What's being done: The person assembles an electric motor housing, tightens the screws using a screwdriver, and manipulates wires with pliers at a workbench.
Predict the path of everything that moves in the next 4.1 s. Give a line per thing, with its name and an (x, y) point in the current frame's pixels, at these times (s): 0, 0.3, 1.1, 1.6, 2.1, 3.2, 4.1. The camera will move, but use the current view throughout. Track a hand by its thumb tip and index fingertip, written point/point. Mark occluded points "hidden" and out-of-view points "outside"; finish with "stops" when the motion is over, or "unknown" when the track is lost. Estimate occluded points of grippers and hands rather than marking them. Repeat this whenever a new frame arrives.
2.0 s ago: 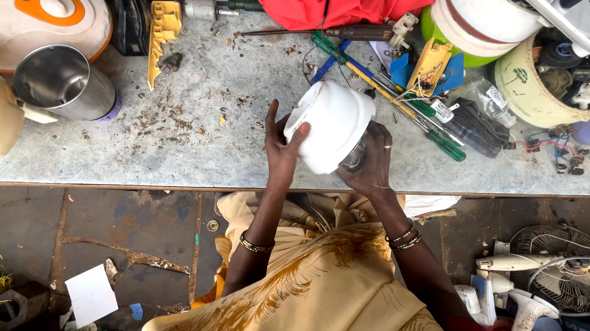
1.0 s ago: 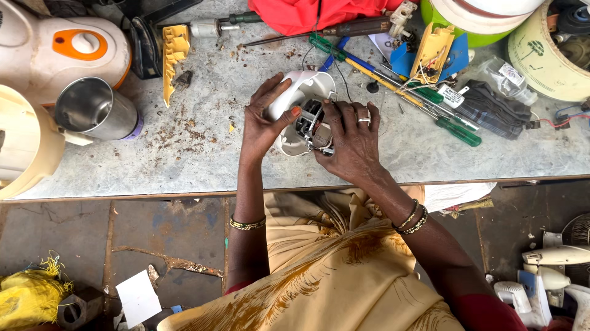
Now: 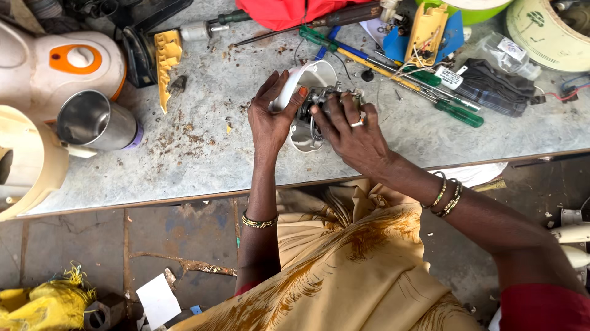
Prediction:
white plastic motor housing: (306, 97) (316, 96) (339, 101) (357, 103) (349, 109) (321, 112) (316, 107)
metal electric motor: (325, 110) (335, 115) (375, 118) (387, 126) (381, 130) (357, 124) (355, 119)
left hand: (306, 91)/(286, 71) (321, 99)/(296, 74) (316, 105)/(320, 90) (329, 111)/(333, 84) (327, 114)/(331, 92) (309, 121)/(314, 112) (303, 117)/(296, 100)
right hand: (333, 131)/(319, 106) (346, 143)/(340, 101) (364, 141)/(381, 85) (363, 142)/(383, 81) (362, 150)/(381, 87) (355, 154)/(363, 90) (357, 148)/(361, 101)

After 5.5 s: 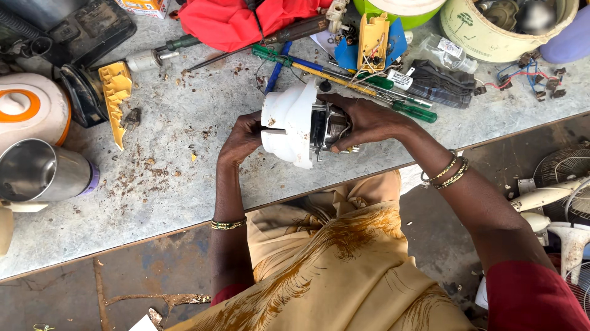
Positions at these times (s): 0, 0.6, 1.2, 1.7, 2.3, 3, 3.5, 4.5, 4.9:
white plastic motor housing: (289, 124) (285, 126) (282, 123) (287, 122) (284, 123) (283, 122) (321, 120) (264, 111) (282, 118)
metal electric motor: (330, 128) (329, 129) (327, 130) (332, 131) (328, 133) (326, 131) (363, 131) hidden hidden
left hand: (279, 135)/(278, 115) (278, 128)/(276, 122) (271, 126)/(263, 116) (265, 122)/(268, 117) (265, 130)/(268, 120) (274, 133)/(272, 129) (270, 109)/(269, 94) (247, 160)/(236, 146) (295, 129)/(248, 91)
right hand: (332, 157)/(319, 92) (333, 160)/(322, 96) (334, 159)/(322, 97) (336, 160)/(326, 99) (334, 160)/(322, 98) (333, 158)/(319, 99) (384, 118)/(388, 90) (273, 65)/(263, 60) (293, 57)/(289, 50)

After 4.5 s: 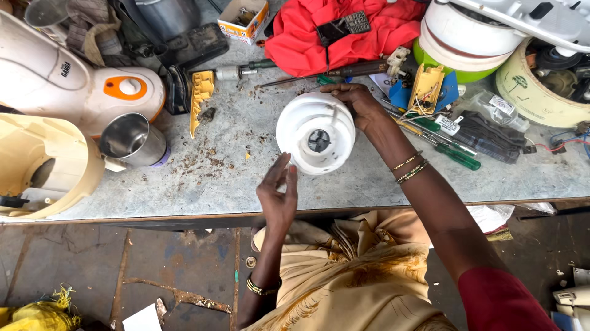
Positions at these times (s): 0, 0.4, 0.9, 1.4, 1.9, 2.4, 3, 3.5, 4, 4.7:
white plastic motor housing: (315, 133) (331, 139) (325, 137) (325, 139) (328, 139) (327, 140) (330, 141) (329, 140) (329, 143) (324, 148)
left hand: (293, 168)/(286, 156) (340, 147)/(307, 109) (326, 132)/(314, 110) (306, 125)/(305, 116) (302, 123)/(302, 115) (302, 122)/(300, 113) (304, 120)/(300, 115) (304, 119)/(301, 114) (305, 118)/(301, 115) (300, 121)/(299, 130)
right hand: (332, 94)/(324, 89) (351, 90)/(348, 84) (346, 154)/(355, 130) (343, 153)/(346, 133) (346, 149)/(347, 133) (351, 152)/(347, 141) (345, 147)/(350, 145) (343, 148)/(347, 142) (349, 153)/(352, 152) (343, 151)/(351, 148)

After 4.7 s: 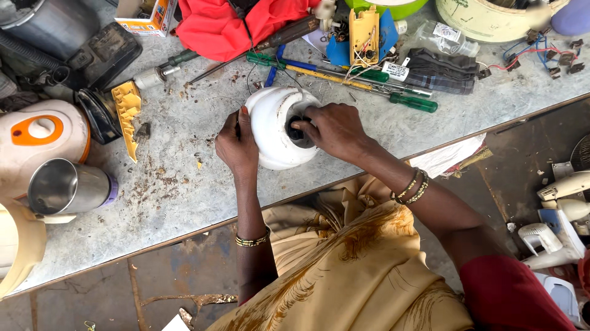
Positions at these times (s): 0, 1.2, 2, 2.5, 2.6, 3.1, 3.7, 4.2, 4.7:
white plastic motor housing: (281, 127) (284, 124) (290, 117) (290, 120) (289, 115) (285, 116) (282, 119) (282, 126) (279, 123)
left hand: (243, 108)/(247, 117) (247, 104)/(248, 107) (247, 104)/(255, 118) (252, 118)/(248, 116) (247, 106)/(241, 105) (252, 72)/(245, 94) (244, 94)/(243, 107) (240, 96)/(244, 110) (239, 93)/(243, 105)
right hand: (298, 127)/(307, 121) (317, 124)/(312, 117) (311, 108)/(322, 120) (310, 113)/(315, 116) (312, 109)/(315, 113) (301, 100)/(311, 112) (295, 105)/(294, 101) (319, 117)/(312, 114) (304, 123)/(293, 117)

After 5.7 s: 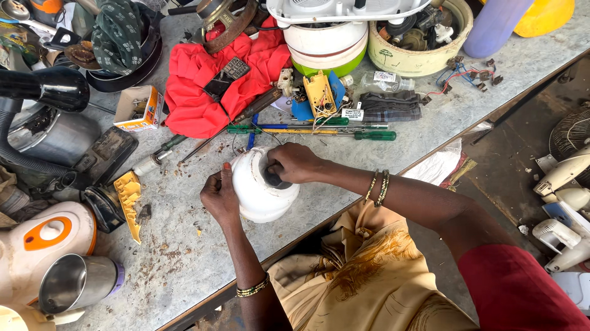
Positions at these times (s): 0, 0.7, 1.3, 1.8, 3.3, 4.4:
left hand: (226, 166)/(230, 175) (222, 166)/(228, 175) (222, 168)/(227, 176) (225, 168)/(227, 176) (230, 167)/(232, 174) (246, 179)/(245, 176)
right hand: (275, 170)/(273, 167) (270, 172)/(264, 168) (276, 170)/(276, 165) (277, 164)/(283, 166) (280, 176)/(266, 169) (288, 224)/(283, 162)

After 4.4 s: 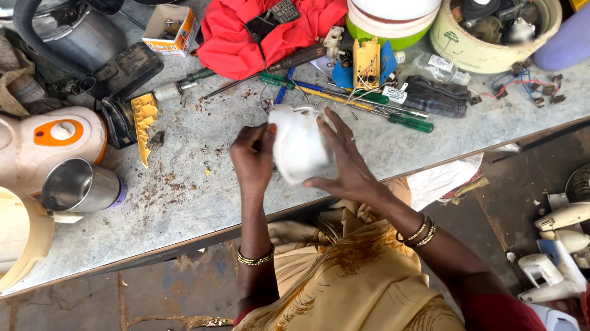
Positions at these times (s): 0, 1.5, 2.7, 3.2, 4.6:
white plastic motor housing: (300, 144) (309, 110) (304, 104) (320, 97) (280, 139)
metal electric motor: hidden (299, 134) (288, 133) (303, 119) (310, 137)
left hand: (276, 127)/(274, 124) (324, 152)/(273, 111) (279, 179)/(252, 154) (316, 159)/(273, 123) (332, 160)/(284, 97)
right hand: (306, 186)/(321, 120) (338, 88)/(336, 99) (317, 105)/(320, 76) (344, 89)/(347, 73) (316, 132)/(321, 116)

